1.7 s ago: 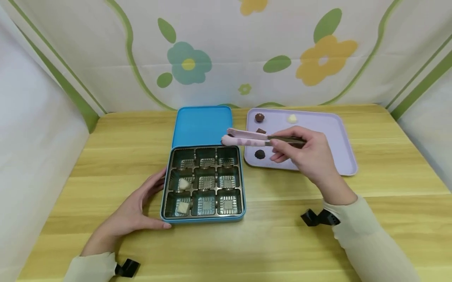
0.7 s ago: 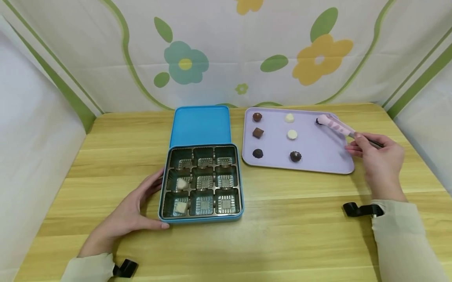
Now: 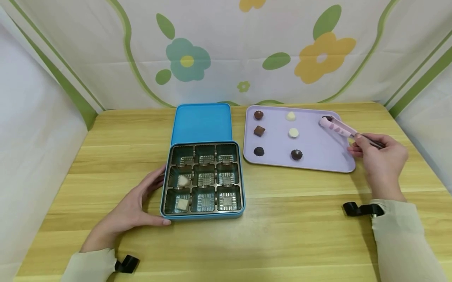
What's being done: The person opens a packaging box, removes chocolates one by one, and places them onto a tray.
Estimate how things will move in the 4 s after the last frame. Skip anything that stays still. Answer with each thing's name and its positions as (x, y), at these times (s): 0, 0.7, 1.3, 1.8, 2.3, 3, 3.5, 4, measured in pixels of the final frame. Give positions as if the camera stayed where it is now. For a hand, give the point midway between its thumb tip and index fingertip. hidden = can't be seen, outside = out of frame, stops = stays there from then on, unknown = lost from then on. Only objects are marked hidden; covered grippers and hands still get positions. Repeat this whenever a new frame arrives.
pink-tipped metal tongs: (351, 134) (353, 131) (360, 131) (353, 129) (354, 128) (347, 129) (349, 129) (354, 128)
right hand: (361, 133) (363, 130) (372, 130) (362, 130) (363, 130) (356, 128) (358, 129) (364, 128)

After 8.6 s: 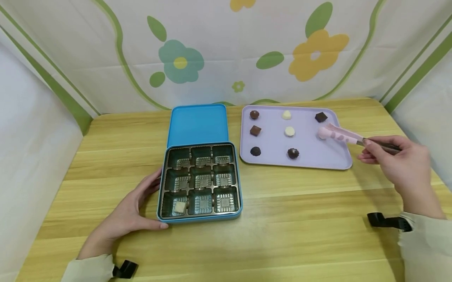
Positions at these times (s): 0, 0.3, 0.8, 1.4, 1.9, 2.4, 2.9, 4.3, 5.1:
pink-tipped metal tongs: (357, 139) (354, 139) (356, 140) (359, 137) (335, 139) (294, 151) (263, 155) (205, 189) (192, 192)
right hand: (369, 141) (366, 140) (367, 141) (369, 138) (346, 141) (305, 153) (273, 157) (208, 193) (187, 197)

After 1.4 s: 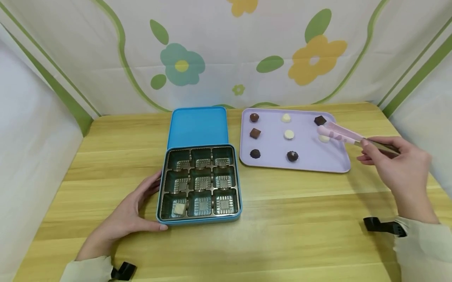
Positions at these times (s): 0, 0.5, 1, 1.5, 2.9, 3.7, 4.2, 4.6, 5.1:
pink-tipped metal tongs: (357, 140) (334, 142) (293, 153) (263, 157) (205, 191) (192, 193) (194, 191) (201, 186) (251, 162)
square white chocolate: (179, 209) (179, 209) (179, 209) (179, 209) (179, 209) (179, 209) (177, 207) (174, 202) (214, 175)
right hand: (367, 142) (345, 144) (304, 156) (272, 160) (208, 195) (186, 198) (195, 193) (208, 186) (263, 161)

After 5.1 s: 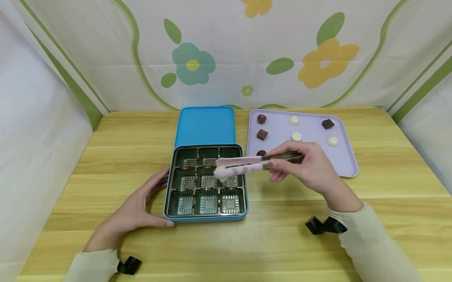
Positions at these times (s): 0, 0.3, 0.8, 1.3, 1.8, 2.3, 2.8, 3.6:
pink-tipped metal tongs: (258, 163) (294, 157) (366, 163) (378, 166) (379, 161) (308, 183) (308, 185) (309, 192)
square white chocolate: (221, 174) (255, 164) (322, 160) (337, 162) stops
right hand: (271, 162) (307, 158) (378, 165) (392, 167) (391, 162) (318, 183) (315, 189) (314, 198)

